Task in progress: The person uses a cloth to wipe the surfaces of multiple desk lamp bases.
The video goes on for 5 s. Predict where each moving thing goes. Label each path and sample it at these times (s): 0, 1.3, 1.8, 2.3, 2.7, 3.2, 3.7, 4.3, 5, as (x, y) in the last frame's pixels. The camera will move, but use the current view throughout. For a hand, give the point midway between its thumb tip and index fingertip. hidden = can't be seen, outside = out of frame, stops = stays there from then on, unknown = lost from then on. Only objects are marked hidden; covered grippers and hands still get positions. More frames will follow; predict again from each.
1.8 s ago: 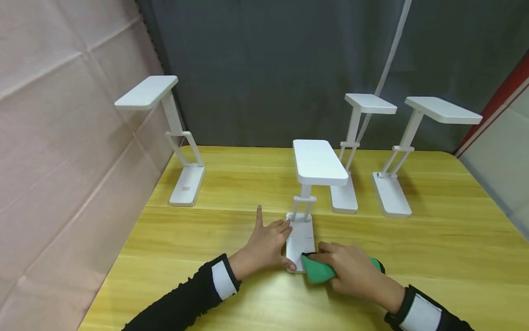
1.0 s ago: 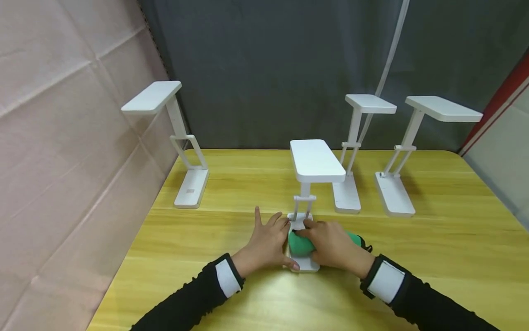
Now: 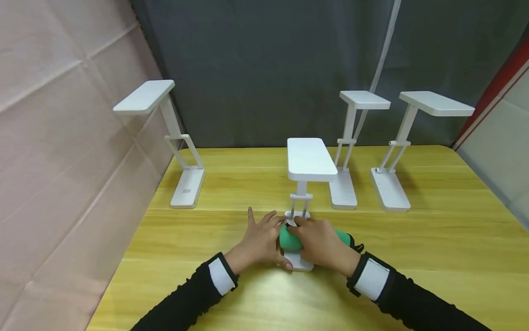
green cleaning cloth: (292, 240) (322, 239) (328, 296) (324, 282) (326, 288) (315, 288) (315, 234) (314, 270) (291, 233)
right hand: (297, 242) (328, 238) (330, 289) (306, 288) (322, 287) (313, 286) (321, 234) (317, 269) (298, 234)

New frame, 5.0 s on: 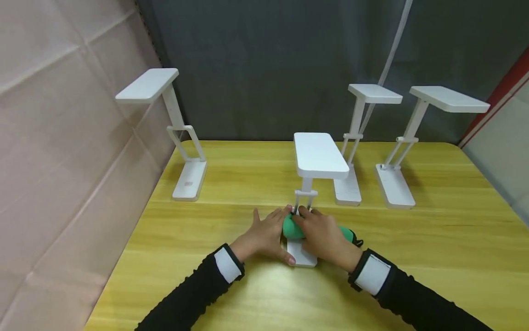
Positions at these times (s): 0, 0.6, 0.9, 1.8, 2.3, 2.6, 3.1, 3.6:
green cleaning cloth: (295, 229) (307, 268) (334, 246) (332, 268) (307, 290) (331, 288) (306, 288) hidden
right hand: (302, 230) (312, 269) (336, 247) (340, 269) (303, 288) (330, 286) (303, 285) unknown

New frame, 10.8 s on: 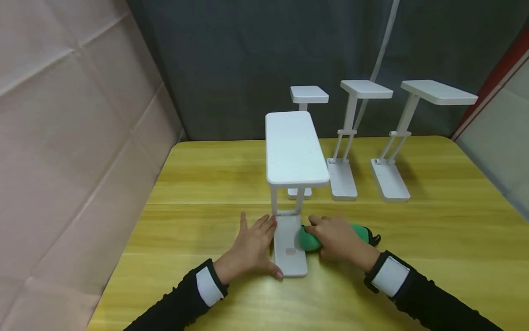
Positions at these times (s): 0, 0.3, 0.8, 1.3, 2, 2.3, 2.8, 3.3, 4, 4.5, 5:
green cleaning cloth: (312, 239) (316, 268) (294, 296) (325, 288) (301, 234) (311, 277) (281, 227) (296, 279) (311, 236) (338, 277) hidden
right hand: (318, 240) (323, 268) (292, 296) (326, 284) (305, 234) (313, 273) (287, 231) (301, 274) (317, 237) (342, 274) unknown

